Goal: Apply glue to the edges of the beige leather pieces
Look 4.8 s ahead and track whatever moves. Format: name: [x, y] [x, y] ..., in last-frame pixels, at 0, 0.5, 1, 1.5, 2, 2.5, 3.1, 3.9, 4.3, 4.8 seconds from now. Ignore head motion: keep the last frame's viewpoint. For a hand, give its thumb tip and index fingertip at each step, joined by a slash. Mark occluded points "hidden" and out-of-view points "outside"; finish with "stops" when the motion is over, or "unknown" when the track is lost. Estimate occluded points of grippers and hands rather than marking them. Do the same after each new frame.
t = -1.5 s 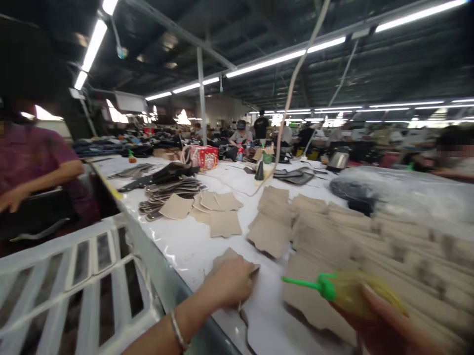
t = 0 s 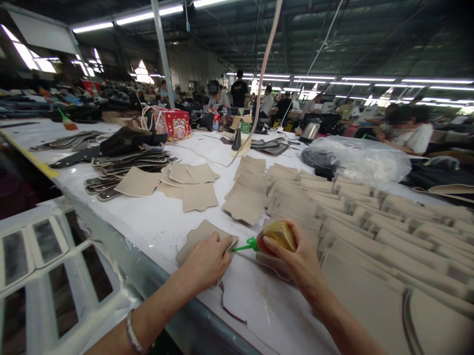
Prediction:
glue bottle with green nozzle: [276, 239] [277, 236] [274, 245] [272, 252] [270, 262] [275, 256] [269, 262] [277, 247] [277, 246] [278, 241]
right hand: [266, 235]/[276, 224] [267, 235]/[278, 223] [265, 244]/[273, 229] [263, 255]/[270, 239] [262, 264]/[266, 244] [264, 263]/[271, 240] [261, 265]/[266, 242] [266, 249]/[274, 228] [265, 249]/[273, 228] [266, 244]/[276, 225]

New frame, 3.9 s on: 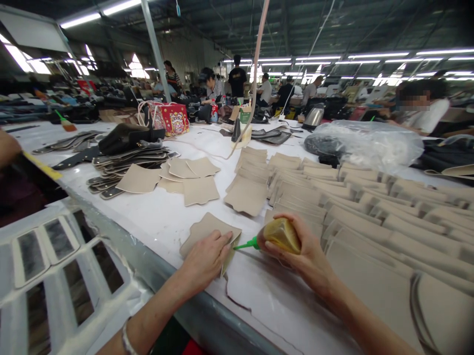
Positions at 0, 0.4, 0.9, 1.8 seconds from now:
glue bottle with green nozzle: [278, 237] [278, 236] [279, 230] [355, 232]
left hand: [229, 243]/[235, 236] [228, 243]/[234, 236] [228, 243]/[234, 236] [201, 219]/[194, 224]
right hand: [266, 239]/[275, 217] [266, 239]/[274, 218] [267, 234]/[277, 215] [372, 222]/[359, 215]

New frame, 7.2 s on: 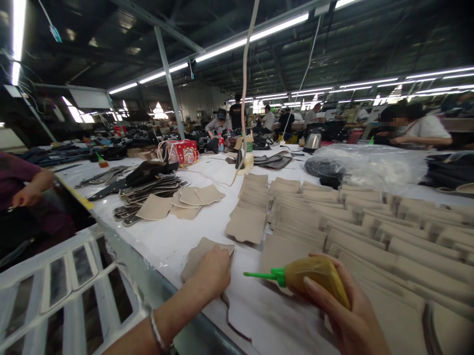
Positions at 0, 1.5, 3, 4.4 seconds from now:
glue bottle with green nozzle: [311, 278] [262, 251] [257, 266] [257, 279]
right hand: [308, 274]/[312, 256] [250, 250]/[262, 235] [246, 268]/[257, 253] [246, 279]/[258, 259]

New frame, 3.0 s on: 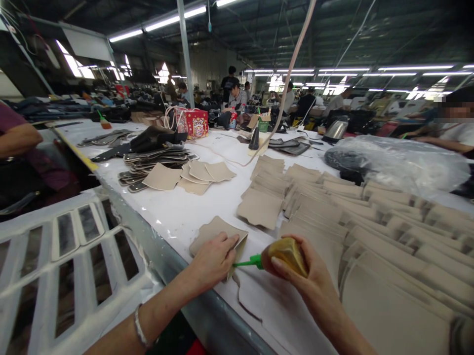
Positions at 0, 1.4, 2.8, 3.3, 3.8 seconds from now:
glue bottle with green nozzle: [284, 257] [283, 271] [287, 243] [287, 252] [325, 245]
left hand: [233, 248]/[242, 238] [231, 247]/[240, 237] [231, 247]/[243, 238] [230, 247]/[242, 238] [206, 231]/[204, 218]
right hand: [273, 258]/[282, 242] [273, 270]/[283, 249] [277, 244]/[288, 227] [279, 247]/[287, 233] [334, 233]/[326, 229]

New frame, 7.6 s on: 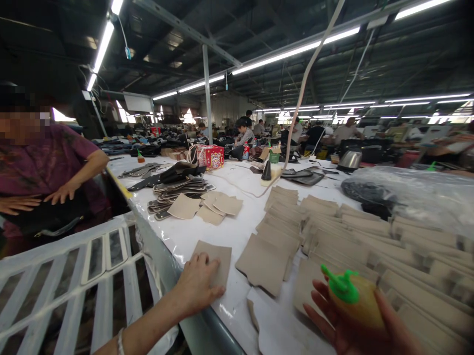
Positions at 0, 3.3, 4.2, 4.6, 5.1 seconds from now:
beige leather piece: [211, 264] [199, 252] stops
left hand: [220, 289]/[220, 263] [208, 257]/[218, 252] [210, 257]/[218, 257] stops

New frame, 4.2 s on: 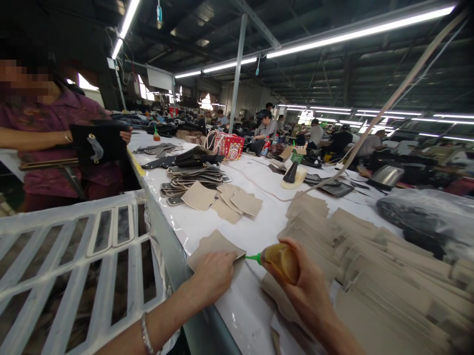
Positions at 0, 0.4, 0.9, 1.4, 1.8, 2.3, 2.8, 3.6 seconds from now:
glue bottle with green nozzle: [280, 261] [283, 259] [286, 254] [282, 266] [280, 274] [282, 281] [284, 281] [282, 275]
right hand: [269, 260]/[279, 241] [272, 258]/[282, 242] [277, 256]/[287, 241] [274, 263]/[281, 248] [273, 271]/[280, 256] [274, 280]/[281, 264] [276, 283]/[282, 264] [273, 275]/[280, 259]

